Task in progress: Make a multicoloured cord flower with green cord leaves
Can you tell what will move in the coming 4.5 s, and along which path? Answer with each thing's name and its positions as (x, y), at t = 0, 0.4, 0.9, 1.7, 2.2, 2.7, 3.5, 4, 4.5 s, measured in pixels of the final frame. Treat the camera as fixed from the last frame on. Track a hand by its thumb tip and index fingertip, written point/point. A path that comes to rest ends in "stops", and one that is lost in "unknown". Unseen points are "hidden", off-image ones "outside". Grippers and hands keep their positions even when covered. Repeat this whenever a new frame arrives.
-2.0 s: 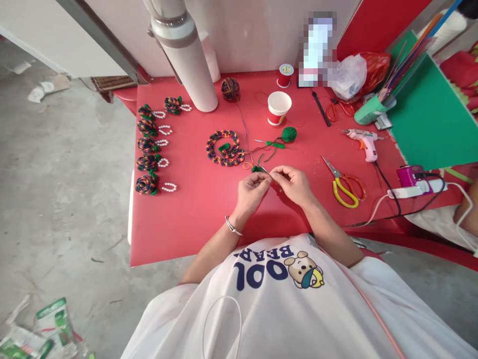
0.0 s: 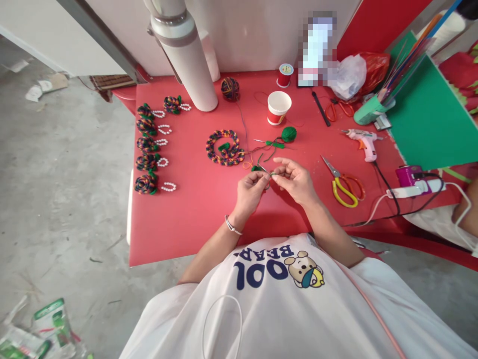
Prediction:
left hand: (270, 174)/(269, 178) (268, 173)/(268, 178) (267, 172)/(266, 177) (267, 174)/(268, 179) (275, 176)/(270, 181) (267, 171)/(262, 177) (260, 166)/(254, 176) (249, 162)/(246, 172) (254, 162)/(250, 173)
right hand: (272, 177)/(272, 160) (270, 177)/(271, 160) (269, 180)/(269, 163) (267, 170)/(266, 171) (268, 171)/(269, 175) (281, 168)/(281, 176) (354, 195)/(352, 206) (265, 165)/(264, 167) (273, 169)/(269, 171)

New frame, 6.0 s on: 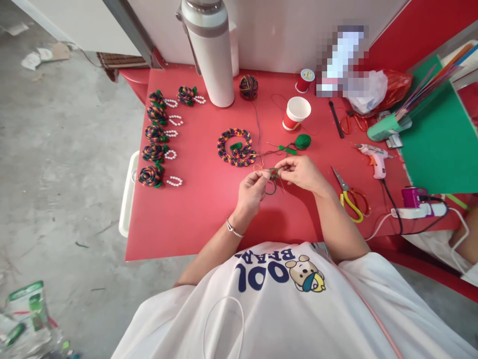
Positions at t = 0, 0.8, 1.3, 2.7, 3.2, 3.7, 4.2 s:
left hand: (273, 171)/(268, 176) (277, 175)/(271, 180) (278, 176)/(271, 180) (280, 177)/(273, 181) (282, 179)/(274, 183) (283, 182)/(272, 183) (284, 183)/(278, 184)
right hand: (276, 174)/(274, 172) (280, 169)/(282, 167) (281, 177)/(276, 171) (280, 181)/(278, 185) (280, 181)/(277, 183) (280, 180)/(276, 181) (280, 180)/(276, 180)

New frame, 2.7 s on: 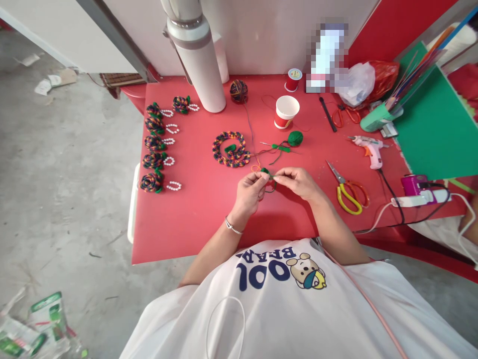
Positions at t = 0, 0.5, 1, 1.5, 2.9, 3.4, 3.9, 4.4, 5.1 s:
left hand: (272, 174)/(267, 179) (274, 175)/(268, 180) (276, 178)/(266, 180) (277, 180)/(273, 182) (285, 180)/(278, 184) (287, 184)/(282, 187) stops
right hand: (273, 178)/(272, 182) (273, 178)/(272, 181) (273, 177)/(271, 179) (273, 177)/(270, 177) (283, 184)/(278, 169) (286, 179)/(283, 164) (288, 177)/(283, 166) (282, 183)/(281, 165) (285, 179)/(283, 170)

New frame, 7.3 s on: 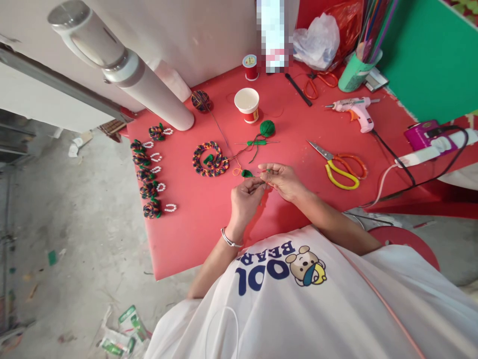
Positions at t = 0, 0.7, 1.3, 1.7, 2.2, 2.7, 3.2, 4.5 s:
green cord leaf piece: (248, 175) (247, 174) (250, 178) (254, 183) (246, 173) stops
left hand: (266, 185)/(266, 181) (260, 180)/(261, 178) (261, 180)/(259, 183) (254, 174)/(251, 175) (269, 177)/(269, 182) stops
right hand: (259, 175)/(260, 167) (261, 171)/(265, 175) (260, 168)/(265, 172) (256, 168)/(260, 173) (256, 171)/(262, 173) (264, 164)/(263, 159) stops

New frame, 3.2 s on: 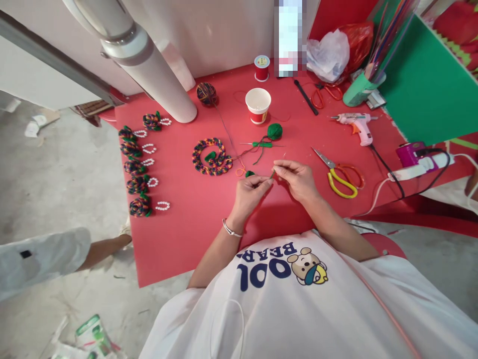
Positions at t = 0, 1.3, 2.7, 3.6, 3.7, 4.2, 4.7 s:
right hand: (272, 168)/(273, 163) (277, 170)/(274, 163) (274, 163)/(285, 176) (283, 167)/(278, 176) (279, 170)/(275, 177) (280, 174)/(279, 180) (280, 171)/(285, 178)

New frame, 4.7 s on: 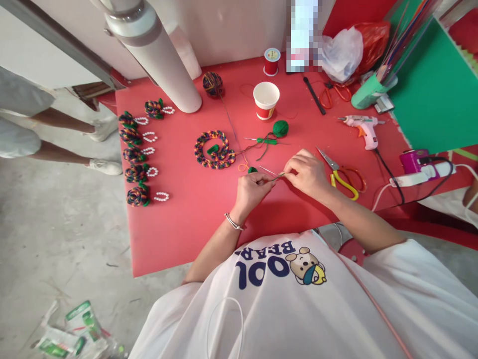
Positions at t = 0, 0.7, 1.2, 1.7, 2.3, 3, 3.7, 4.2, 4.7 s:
left hand: (275, 181)/(273, 182) (282, 181)/(282, 179) (278, 180)/(280, 183) (288, 187)/(280, 180) (281, 177)/(281, 178) (280, 181)/(277, 185) (283, 189)/(272, 180) (278, 188)/(278, 191) (274, 185)/(277, 186)
right hand: (283, 169)/(288, 177) (282, 172)/(282, 182) (286, 181)/(276, 175) (273, 172)/(282, 181) (278, 174)/(272, 171) (273, 172)/(288, 184) (278, 172)/(294, 186) (286, 170)/(290, 183) (284, 171)/(289, 182)

